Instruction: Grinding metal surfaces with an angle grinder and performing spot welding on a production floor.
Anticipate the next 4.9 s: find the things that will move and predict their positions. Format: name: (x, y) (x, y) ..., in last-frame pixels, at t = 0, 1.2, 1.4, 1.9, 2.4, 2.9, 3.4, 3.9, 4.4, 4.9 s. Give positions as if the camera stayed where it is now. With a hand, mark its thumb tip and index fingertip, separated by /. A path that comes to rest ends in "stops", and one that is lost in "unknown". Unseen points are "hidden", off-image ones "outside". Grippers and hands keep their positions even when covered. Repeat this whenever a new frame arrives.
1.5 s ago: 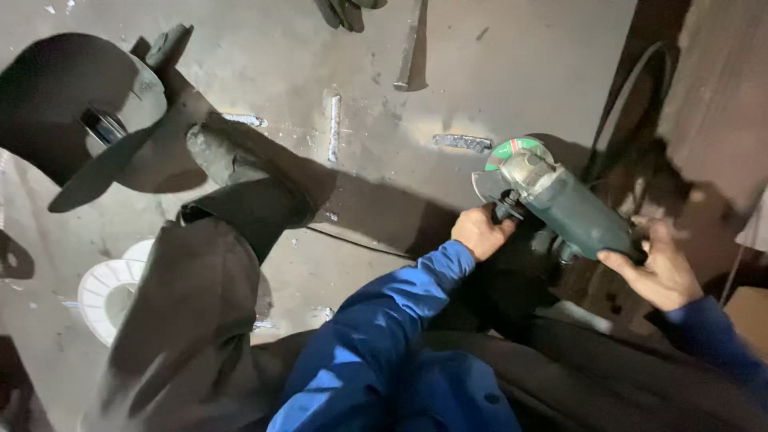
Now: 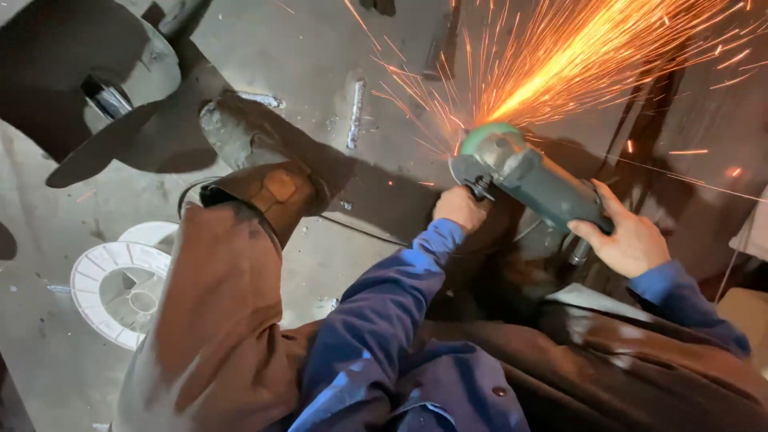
angle grinder with green disc: (536, 182) (535, 172) (554, 188) (559, 185) (550, 180) (538, 175) (535, 181) (561, 196) (577, 214) (582, 215)
left hand: (483, 203)/(471, 205) (483, 196)/(469, 196) (506, 209)/(491, 206) (506, 205)/(490, 203) (498, 201)/(483, 199) (485, 199)/(471, 197) (485, 202)/(470, 202) (509, 207)/(499, 206) (528, 223)/(515, 214) (542, 224)/(511, 221)
right hand: (577, 227)/(596, 183) (578, 220)/(597, 173) (598, 246)/(616, 201) (600, 243)/(628, 195) (591, 234)/(612, 185) (581, 224)/(601, 176) (576, 230)/(593, 185) (601, 251)/(623, 209) (610, 271)/(639, 229) (613, 275)/(645, 234)

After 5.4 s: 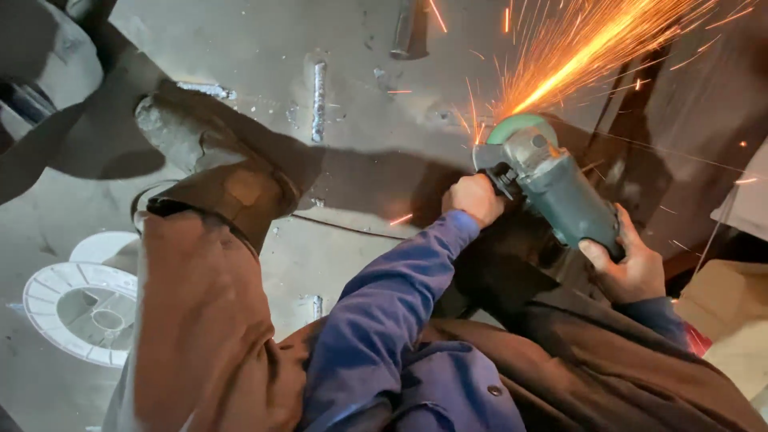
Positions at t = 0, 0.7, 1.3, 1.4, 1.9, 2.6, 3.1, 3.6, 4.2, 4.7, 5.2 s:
angle grinder with green disc: (557, 188) (544, 178) (546, 173) (546, 167) (550, 164) (548, 162) (556, 172) (550, 172) (554, 173) (552, 180) (555, 173)
left hand: (504, 200)/(484, 194) (486, 196)/(471, 192) (514, 186)/(500, 165) (493, 181)/(478, 176) (494, 183)/(477, 179) (488, 179)/(475, 177) (510, 184)/(495, 169) (486, 188)/(473, 184) (519, 188)/(480, 179) (513, 193)/(486, 178) (488, 188)/(477, 182)
right hand: (588, 252)/(617, 208) (579, 242)/(611, 196) (585, 234)/(619, 187) (585, 227)/(619, 180) (592, 225)/(625, 173) (588, 222)/(621, 175) (593, 232)/(620, 191) (588, 232)/(617, 186) (590, 232)/(621, 188) (585, 238)/(616, 198) (590, 235)/(622, 192)

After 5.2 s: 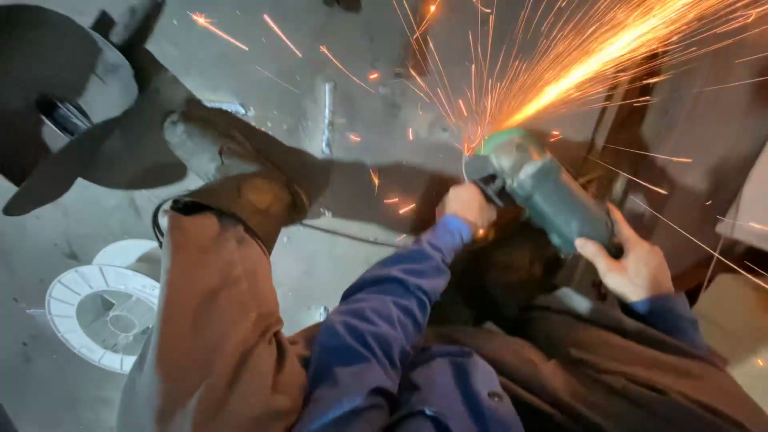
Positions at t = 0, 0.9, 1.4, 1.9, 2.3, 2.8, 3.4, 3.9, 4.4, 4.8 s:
left hand: (487, 208)/(476, 203) (478, 213)/(468, 208) (499, 211)/(481, 206) (518, 216)/(480, 209) (492, 215)/(482, 208) (513, 221)/(487, 205) (514, 213)/(487, 196) (487, 209)/(471, 205) (503, 211)/(482, 203) (505, 208)/(488, 200)

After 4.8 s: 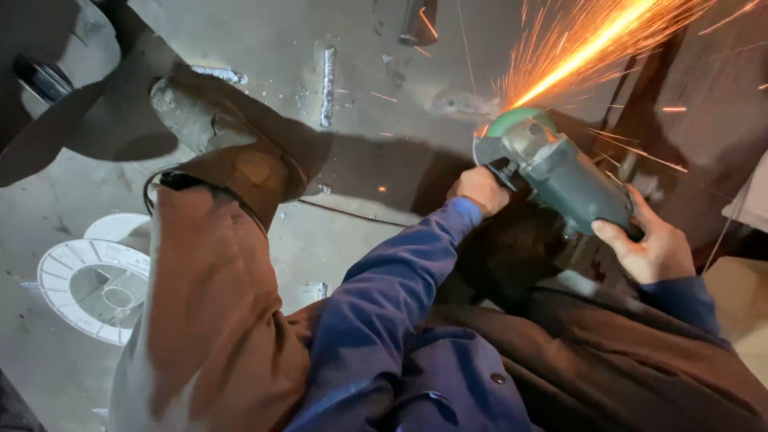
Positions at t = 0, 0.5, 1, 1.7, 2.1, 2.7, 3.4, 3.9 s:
angle grinder with green disc: (562, 176) (545, 164) (536, 161) (537, 165) (539, 163) (542, 175) (538, 152) (488, 163)
left hand: (518, 186)/(500, 177) (491, 181)/(485, 174) (481, 183)/(480, 172) (488, 185)/(481, 175) (487, 182)/(479, 175) (492, 192)/(479, 187) (476, 176)/(463, 175) (423, 181)/(409, 189)
right hand: (602, 233)/(626, 188) (588, 220)/(612, 173) (578, 218)/(595, 171) (580, 220)/(595, 178) (579, 218)/(592, 176) (580, 228)/(596, 190) (577, 207)/(596, 162) (560, 207)/(553, 166)

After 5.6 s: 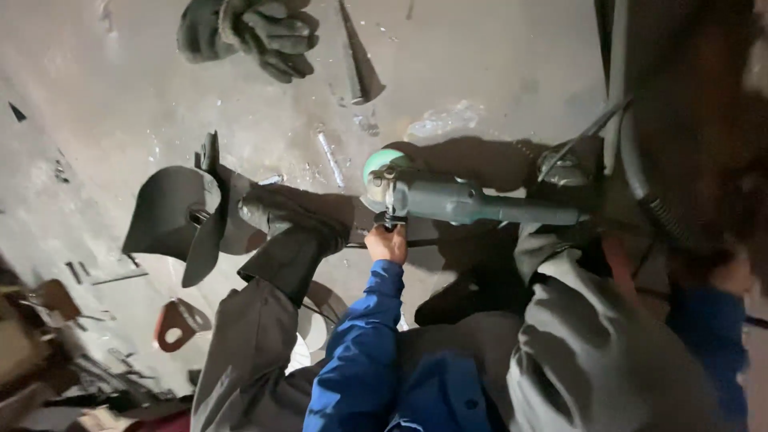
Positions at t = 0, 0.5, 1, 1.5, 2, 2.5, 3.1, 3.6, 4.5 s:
angle grinder with green disc: (438, 199) (446, 181) (453, 179) (457, 188) (456, 190) (454, 199) (457, 208) stops
curved-neck welding torch: hidden hidden hidden (576, 84) (576, 72) (501, 144) (496, 144) (499, 145) (506, 142)
left hand: (400, 219)/(398, 229) (407, 216)/(402, 223) (415, 220)/(408, 218) (420, 227)/(415, 229) (419, 229)/(414, 234) (420, 250)/(407, 252) (432, 252)/(417, 262) stops

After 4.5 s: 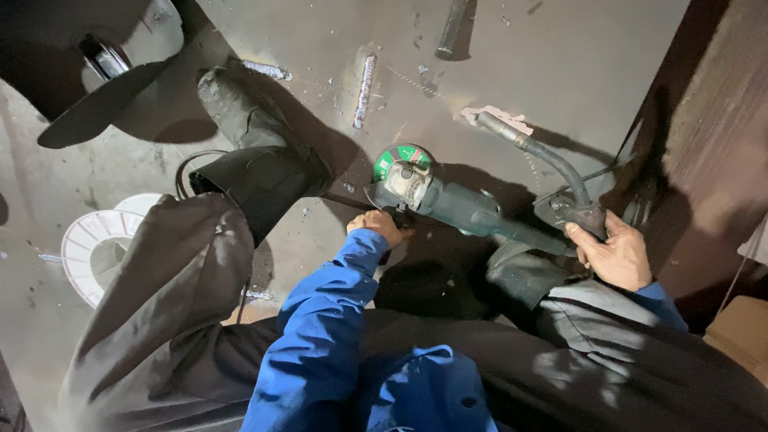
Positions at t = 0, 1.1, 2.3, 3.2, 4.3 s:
angle grinder with green disc: (449, 200) (439, 227) (457, 241) (475, 199) hidden
curved-neck welding torch: (565, 169) (737, 120) (729, 128) (595, 177) hidden
left hand: (410, 232)/(380, 231) (421, 251)/(391, 263) (443, 267)/(423, 275) (588, 174)/(583, 180) (585, 178)/(587, 178)
right hand: (572, 230)/(576, 228) (710, 139)/(736, 142) (711, 137)/(733, 138) (605, 244)/(605, 239) (596, 239)/(597, 229)

